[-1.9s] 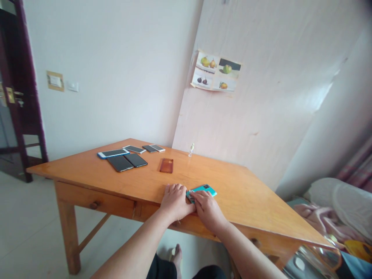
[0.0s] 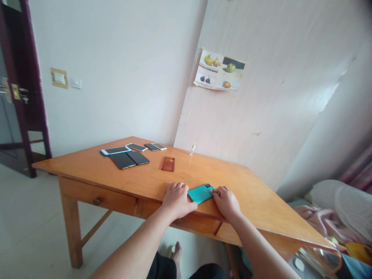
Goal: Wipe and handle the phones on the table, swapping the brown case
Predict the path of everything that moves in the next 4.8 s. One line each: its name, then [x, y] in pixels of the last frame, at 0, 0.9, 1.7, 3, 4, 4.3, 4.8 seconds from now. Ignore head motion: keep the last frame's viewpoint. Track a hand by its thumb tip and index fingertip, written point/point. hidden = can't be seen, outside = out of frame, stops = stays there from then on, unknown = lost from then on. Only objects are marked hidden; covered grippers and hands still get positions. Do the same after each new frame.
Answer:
teal smartphone: [201, 194] [204, 184] [201, 186] [212, 170] [207, 171] [205, 171] [204, 169]
small white wipe: [213, 191] [198, 189] [206, 180] [198, 176] [203, 171] [206, 172] [207, 171]
left hand: [194, 204]/[189, 196] [197, 202]/[198, 198] [196, 199]/[199, 200] [201, 181]/[200, 175] [199, 180]/[198, 167] [198, 178]/[197, 169] [197, 177]/[197, 172]
right hand: [213, 193]/[211, 195] [202, 195]/[197, 188] [206, 185]/[203, 180] [203, 174]/[198, 171] [204, 175]/[202, 171] [206, 176]/[205, 171] [207, 178]/[207, 171]

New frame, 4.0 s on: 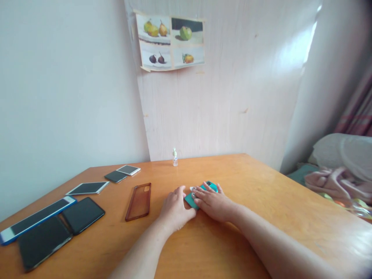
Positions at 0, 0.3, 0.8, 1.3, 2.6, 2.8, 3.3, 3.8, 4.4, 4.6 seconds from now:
teal smartphone: [199, 193] [196, 193] [194, 191] [194, 190] [197, 191] [194, 190] [198, 186] [213, 178] stops
translucent brown phone case: [139, 201] [139, 201] [139, 201] [139, 201] [139, 201] [139, 201] [139, 201] [137, 201] [193, 201] [193, 202]
small white wipe: [194, 191] [199, 189] [201, 188] [198, 191] [213, 196] [211, 197] [216, 195] [221, 194] [221, 198] [219, 199]
left hand: [193, 210]/[186, 188] [190, 207]/[185, 190] [189, 204]/[186, 195] [188, 203]/[185, 194] [194, 205]/[187, 198] [195, 205]/[186, 198] [187, 201]/[189, 189] [168, 195]/[158, 192] [194, 212]/[182, 190] [187, 216]/[183, 196]
right hand: [197, 200]/[192, 191] [200, 199]/[197, 188] [202, 201]/[200, 187] [203, 202]/[198, 188] [215, 187]/[216, 189] [209, 187]/[208, 189] [198, 196]/[200, 193] [218, 187]/[222, 183] [223, 204]/[221, 195] [224, 202]/[222, 201]

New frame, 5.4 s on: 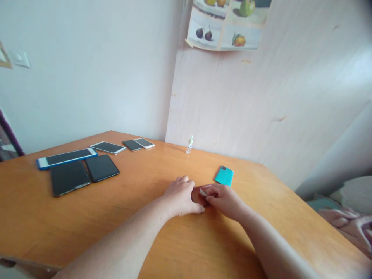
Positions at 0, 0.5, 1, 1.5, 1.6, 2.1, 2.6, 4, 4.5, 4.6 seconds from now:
small white wipe: [204, 192] [196, 195] [210, 187] [208, 186] [196, 192] [202, 187] [215, 187] [217, 184] [217, 195] [220, 193]
left hand: [204, 212]/[194, 195] [203, 209]/[194, 194] [206, 214]/[195, 194] [205, 214]/[195, 193] [204, 213]/[194, 194] [203, 213]/[196, 187] [205, 214]/[196, 193] stops
right hand: [210, 196]/[210, 201] [206, 196]/[201, 198] [217, 188]/[212, 190] [207, 187]/[210, 194] [199, 191]/[201, 198] [203, 188]/[205, 194] [216, 189]/[218, 193] [218, 185]/[220, 191] [222, 199]/[223, 202] [223, 197]/[225, 200]

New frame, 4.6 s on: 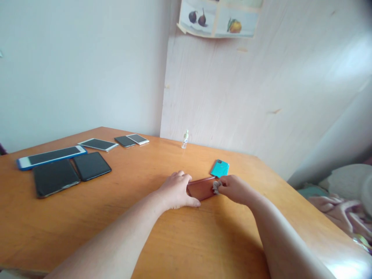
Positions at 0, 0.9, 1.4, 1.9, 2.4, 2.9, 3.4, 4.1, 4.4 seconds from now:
translucent brown phone case: [202, 189] [203, 186] [204, 186] [212, 178] [209, 180] [203, 187] [204, 185] [209, 180] [204, 185]
small white wipe: [216, 187] [216, 178] [218, 184] [192, 182] [194, 188] [205, 179] [209, 186] [197, 187] [204, 183]
left hand: [200, 207]/[193, 187] [195, 201]/[192, 184] [195, 200]/[192, 182] [194, 199]/[193, 183] [195, 198]/[196, 183] stops
right hand: [219, 190]/[221, 194] [217, 178]/[219, 181] [220, 181]/[222, 185] [198, 185]/[196, 185] [198, 193]/[197, 196] [207, 181]/[208, 180] [211, 188]/[216, 192] [199, 194]/[196, 193] unknown

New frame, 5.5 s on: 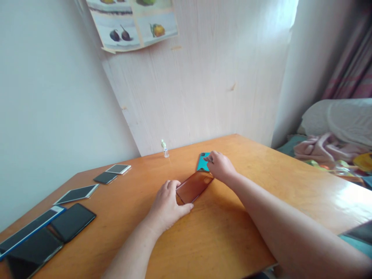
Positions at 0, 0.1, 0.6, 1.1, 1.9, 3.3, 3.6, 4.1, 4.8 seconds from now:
translucent brown phone case: [194, 187] [193, 187] [192, 183] [184, 183] [177, 193] [177, 193] [177, 193] [184, 189] [182, 193]
small white wipe: [209, 159] [204, 163] [208, 158] [201, 164] [186, 181] [181, 183] [182, 182] [198, 174] [200, 177]
left hand: [189, 204]/[182, 187] [190, 205]/[183, 188] [185, 193]/[185, 194] [171, 182]/[173, 186] [177, 181]/[180, 188] [178, 184]/[175, 184] [178, 183]/[174, 183] [189, 205]/[179, 185] [187, 209]/[178, 194]
right hand: [208, 164]/[207, 164] [204, 168]/[204, 168] [207, 159]/[207, 160] [201, 160]/[200, 164] [188, 177]/[191, 178] [186, 180]/[182, 175] [185, 181]/[182, 180] [200, 171]/[200, 173] [199, 177]/[201, 180]

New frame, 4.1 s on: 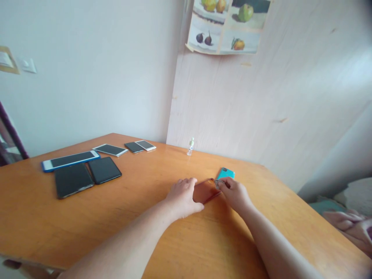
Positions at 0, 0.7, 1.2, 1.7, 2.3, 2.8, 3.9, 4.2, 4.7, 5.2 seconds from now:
translucent brown phone case: [205, 191] [204, 194] [207, 201] [207, 202] [210, 201] [210, 202] [209, 197] [206, 194] stops
small white wipe: [217, 184] [219, 188] [216, 190] [216, 188] [219, 185] [218, 188] [225, 190] [207, 204] [202, 204] [206, 202]
left hand: [202, 208]/[198, 185] [201, 212]/[196, 192] [205, 221]/[200, 195] [207, 222]/[201, 188] [207, 222]/[199, 180] [207, 222]/[199, 179] [204, 216]/[199, 189] [203, 215]/[198, 197] stops
right hand: [221, 183]/[219, 184] [218, 188]/[218, 192] [214, 190]/[215, 195] [214, 188]/[216, 193] [220, 186]/[216, 187] [219, 189]/[214, 190] [225, 191]/[223, 191] [212, 204]/[208, 205] [207, 206]/[205, 210] [209, 199]/[207, 206]

